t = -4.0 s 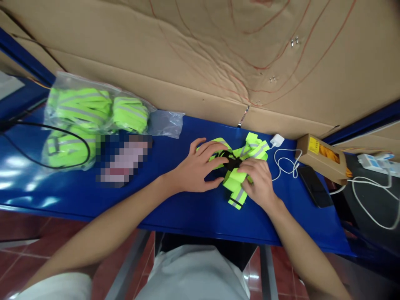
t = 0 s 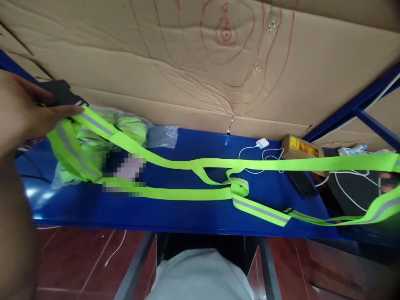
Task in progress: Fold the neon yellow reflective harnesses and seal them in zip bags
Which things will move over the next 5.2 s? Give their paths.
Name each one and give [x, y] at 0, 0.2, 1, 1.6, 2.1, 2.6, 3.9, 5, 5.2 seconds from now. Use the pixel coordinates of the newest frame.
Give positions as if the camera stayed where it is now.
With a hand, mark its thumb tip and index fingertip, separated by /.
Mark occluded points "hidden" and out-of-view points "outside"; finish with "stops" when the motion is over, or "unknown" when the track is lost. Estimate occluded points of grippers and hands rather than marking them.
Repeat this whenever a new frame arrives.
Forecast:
neon yellow reflective harness: hidden [221, 174] [228, 179] [223, 181] [222, 176] [233, 164] [233, 152] [228, 150] [227, 152]

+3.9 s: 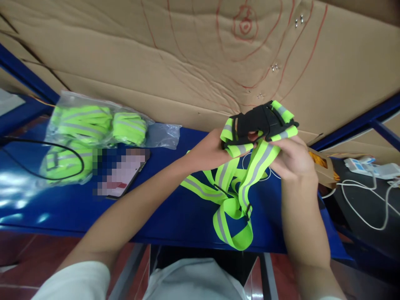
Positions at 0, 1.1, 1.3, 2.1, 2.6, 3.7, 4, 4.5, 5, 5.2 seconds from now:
neon yellow reflective harness: [245, 163] [240, 161] [237, 162] [237, 166] [227, 169] [227, 171] [227, 170] [237, 166] [233, 170] [253, 155]
left hand: [252, 150]/[257, 139] [253, 156]/[255, 144] [251, 155]/[254, 139] [245, 173]/[250, 162] [239, 166]/[245, 158] [246, 178]/[247, 176] [243, 185]/[256, 184] [242, 194]/[253, 185] [252, 176]/[256, 169] [255, 189]/[259, 183]

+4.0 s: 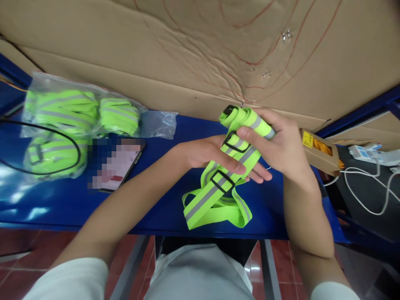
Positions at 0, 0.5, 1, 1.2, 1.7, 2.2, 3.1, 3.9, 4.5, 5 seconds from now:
neon yellow reflective harness: [231, 160] [241, 156] [237, 161] [260, 144] [248, 154] [241, 154] [253, 148] [242, 142] [247, 139] [264, 142]
left hand: [250, 177]/[264, 175] [247, 186]/[258, 176] [259, 167]/[262, 159] [261, 180]/[265, 174] [262, 170]/[263, 169] [259, 161]/[266, 154] [264, 159]/[266, 155] [249, 160]/[243, 156] [259, 163]/[256, 157] [250, 184]/[244, 182]
right hand: [236, 130]/[236, 121] [250, 119]/[242, 113] [233, 140]/[236, 113] [268, 113]/[266, 107] [250, 120]/[245, 125] [236, 139]/[235, 119] [266, 99]/[251, 114] [260, 111]/[246, 110] [241, 126]/[251, 105] [282, 95]/[256, 121]

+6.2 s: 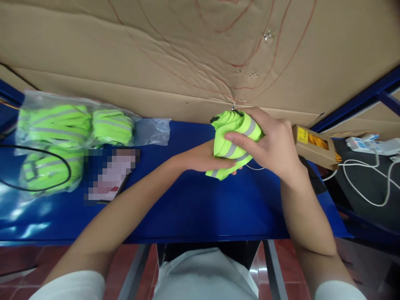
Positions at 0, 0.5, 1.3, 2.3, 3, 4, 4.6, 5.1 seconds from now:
neon yellow reflective harness: [234, 140] [232, 142] [227, 143] [227, 133] [225, 167] [221, 160] [111, 105] [169, 138]
clear plastic zip bag: [152, 132] [152, 132] [152, 132] [152, 132] [152, 132] [152, 132] [152, 132] [214, 144]
left hand: [243, 167]/[242, 165] [231, 173]/[227, 173] [229, 177]/[239, 169] [232, 150]/[221, 153] [232, 162]/[228, 141] [230, 160]/[222, 150] [103, 91]/[105, 85] [175, 132]/[174, 129]
right hand: [224, 137]/[231, 116] [238, 111]/[226, 119] [211, 146]/[216, 118] [220, 135]/[216, 130] [230, 154]/[220, 153] [224, 165]/[227, 156] [164, 156]/[160, 149] [208, 160]/[211, 152]

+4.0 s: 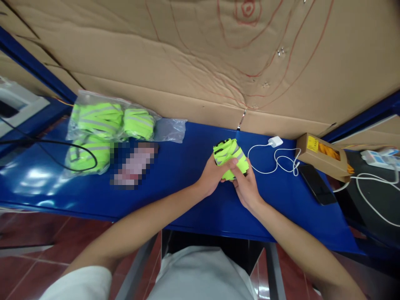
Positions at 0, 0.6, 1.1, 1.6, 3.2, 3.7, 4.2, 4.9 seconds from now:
neon yellow reflective harness: [230, 158] [144, 104] [185, 135] [199, 148] [218, 157] stops
clear plastic zip bag: [170, 130] [170, 130] [224, 144] [229, 144] [234, 144] stops
left hand: [238, 158]/[231, 150] [141, 93]/[140, 87] [191, 130]/[189, 128] [207, 146]/[204, 141] [220, 157]/[225, 156] [220, 158]/[225, 156] stops
right hand: [233, 163]/[235, 156] [178, 152]/[174, 145] [218, 158]/[220, 152] [220, 169]/[222, 163] [115, 255]/[89, 262] unknown

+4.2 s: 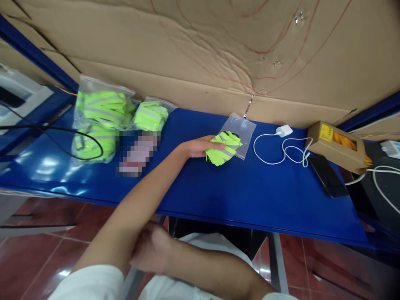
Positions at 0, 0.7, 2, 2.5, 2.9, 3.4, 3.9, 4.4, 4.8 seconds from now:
neon yellow reflective harness: [224, 148] [224, 149] [228, 171] [226, 167] [223, 162] [224, 163] [222, 159] [224, 151] [231, 148]
clear plastic zip bag: [239, 133] [239, 133] [239, 139] [245, 127] [238, 126] [233, 126] [239, 126] [237, 104] [236, 100]
left hand: [225, 149]/[230, 147] [227, 149]/[232, 145] [236, 179]/[239, 164] [235, 171]/[234, 159] [232, 165]/[229, 148] [229, 166]/[232, 151] [234, 163]/[229, 149] [234, 158]/[235, 141] [217, 149]/[228, 132]
right hand: [133, 233]/[126, 237] [213, 241]/[219, 266] [249, 155]/[246, 154] [244, 162]/[239, 158] [246, 160]/[236, 149] [244, 160]/[236, 146] [241, 164]/[230, 157] [225, 164]/[225, 149] [230, 159]/[232, 147]

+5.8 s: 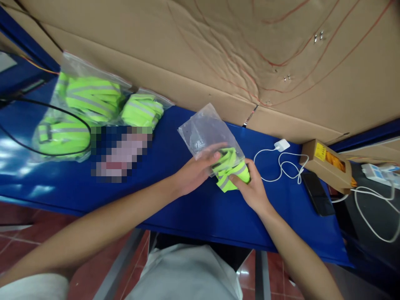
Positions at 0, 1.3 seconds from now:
left hand: [221, 151]/[227, 146] [230, 171]/[226, 143]

